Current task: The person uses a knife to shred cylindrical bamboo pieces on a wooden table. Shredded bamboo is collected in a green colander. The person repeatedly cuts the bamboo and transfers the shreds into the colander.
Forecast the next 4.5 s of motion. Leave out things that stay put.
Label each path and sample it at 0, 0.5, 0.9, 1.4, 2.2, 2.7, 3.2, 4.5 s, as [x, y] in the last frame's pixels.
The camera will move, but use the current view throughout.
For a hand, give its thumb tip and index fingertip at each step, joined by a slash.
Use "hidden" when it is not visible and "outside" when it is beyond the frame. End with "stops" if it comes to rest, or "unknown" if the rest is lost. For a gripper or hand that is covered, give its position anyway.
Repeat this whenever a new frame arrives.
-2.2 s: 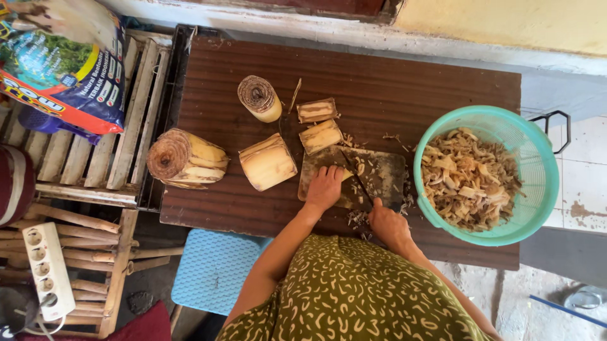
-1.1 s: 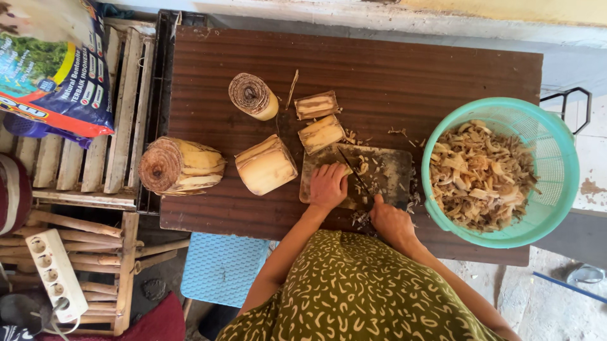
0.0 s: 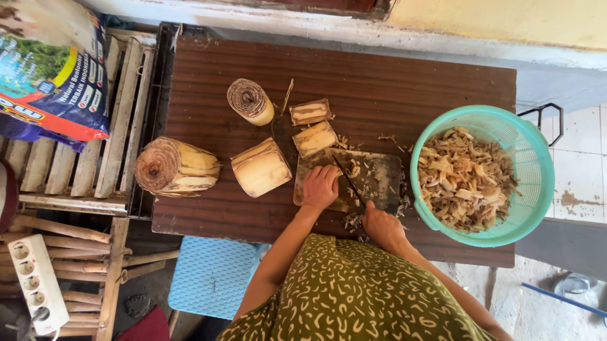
large dark-bladed knife: [354, 188] [353, 187] [368, 196] [352, 190] [367, 196] [348, 188] [360, 195] [345, 178]
right hand: [366, 215]/[372, 210] [360, 213]/[367, 208] [376, 228]/[383, 223] [364, 217]/[372, 214] [376, 231]/[384, 226] [362, 213]/[367, 211] [369, 223]/[375, 218] [349, 194]/[355, 192]

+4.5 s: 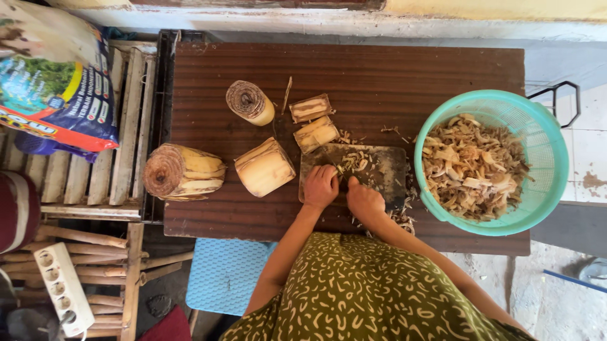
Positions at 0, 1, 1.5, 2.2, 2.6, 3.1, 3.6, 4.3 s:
large dark-bladed knife: [347, 176] [353, 181] [344, 177] [373, 195] [378, 197] [352, 187] [356, 192] [366, 193]
right hand: [352, 193]/[357, 191] [366, 207]/[376, 203] [352, 201]/[362, 201] [383, 222]/[392, 220] [391, 225]/[393, 224] [363, 212]/[375, 213] [358, 214]/[371, 213] [370, 222]/[381, 220]

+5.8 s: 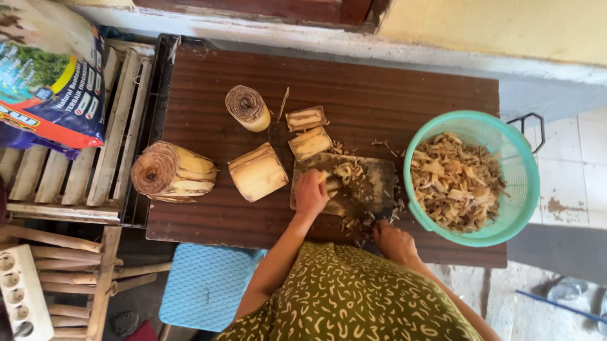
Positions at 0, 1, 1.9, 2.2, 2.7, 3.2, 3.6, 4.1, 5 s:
large dark-bladed knife: [361, 202] [360, 203] [358, 198] [340, 186] [350, 195] [361, 201] [360, 198] [342, 195] [348, 190]
right hand: [374, 229]/[384, 227] [366, 225]/[377, 224] [367, 219]/[378, 218] [352, 210]/[363, 210] [365, 218]/[377, 218] [369, 227]/[378, 223] [375, 222]/[385, 219] [349, 210]/[357, 210] [363, 217]/[372, 216]

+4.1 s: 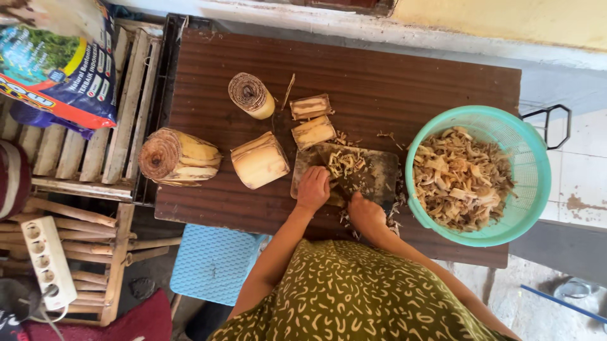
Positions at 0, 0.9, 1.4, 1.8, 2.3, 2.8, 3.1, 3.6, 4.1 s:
large dark-bladed knife: [346, 188] [352, 183] [346, 181] [367, 194] [347, 186] [361, 184] [352, 174] [358, 182] [345, 187]
left hand: [326, 178]/[326, 175] [328, 170]/[325, 170] [326, 175]/[330, 171] [326, 175]/[328, 172] [326, 177]/[328, 174] [329, 174]/[332, 170] [339, 174]/[339, 168] [329, 174]/[330, 172] [331, 175]/[331, 174]
right hand: [352, 203]/[360, 204] [365, 212]/[375, 211] [356, 205]/[367, 204] [370, 217]/[382, 216] [352, 205]/[363, 204] [365, 207]/[377, 200] [359, 206]/[374, 199] [364, 204]/[372, 192] [354, 200]/[363, 206]

